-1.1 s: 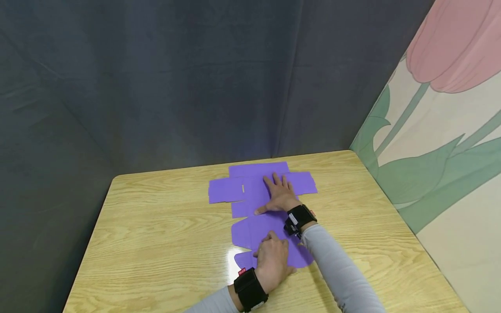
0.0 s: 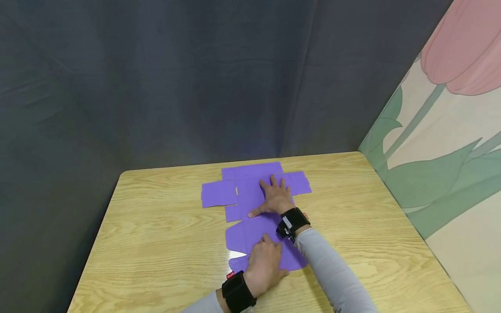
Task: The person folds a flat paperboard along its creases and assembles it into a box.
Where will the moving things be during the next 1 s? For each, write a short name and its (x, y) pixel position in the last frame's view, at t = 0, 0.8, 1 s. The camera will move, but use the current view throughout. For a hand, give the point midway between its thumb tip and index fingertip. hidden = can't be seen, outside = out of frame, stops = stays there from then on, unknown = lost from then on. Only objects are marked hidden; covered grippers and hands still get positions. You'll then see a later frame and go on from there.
left hand: (287, 258) (274, 245) (273, 244)

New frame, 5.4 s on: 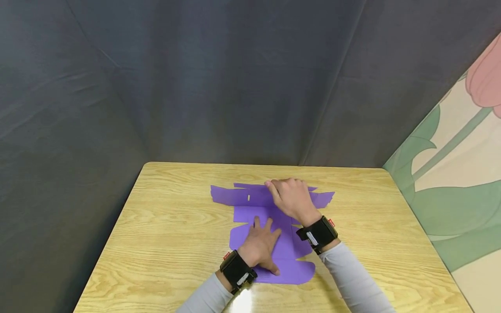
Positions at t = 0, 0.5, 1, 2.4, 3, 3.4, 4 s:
left hand: (284, 253) (285, 253) (285, 252) (240, 206) (246, 206) (247, 207) (253, 209)
right hand: (278, 191) (276, 196) (272, 194) (269, 202) stops

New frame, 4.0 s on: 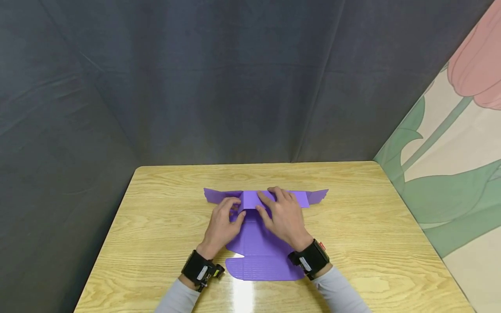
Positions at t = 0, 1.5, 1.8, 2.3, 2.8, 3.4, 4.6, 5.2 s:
left hand: (249, 208) (243, 209) (240, 209) (239, 208) (240, 207) (244, 207) (250, 209) (250, 210)

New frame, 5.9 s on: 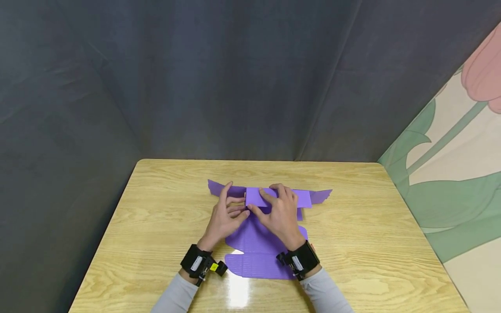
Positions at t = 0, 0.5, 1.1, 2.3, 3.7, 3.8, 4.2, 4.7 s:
left hand: (246, 197) (236, 198) (222, 202) (244, 208) (254, 208) (251, 207) (250, 212) (253, 213)

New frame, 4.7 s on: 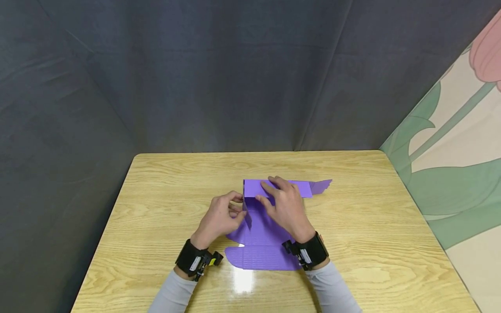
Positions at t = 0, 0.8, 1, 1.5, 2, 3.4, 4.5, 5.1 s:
left hand: (251, 207) (254, 205) (254, 204) (251, 199) (252, 196) (246, 195) (245, 194) (256, 194)

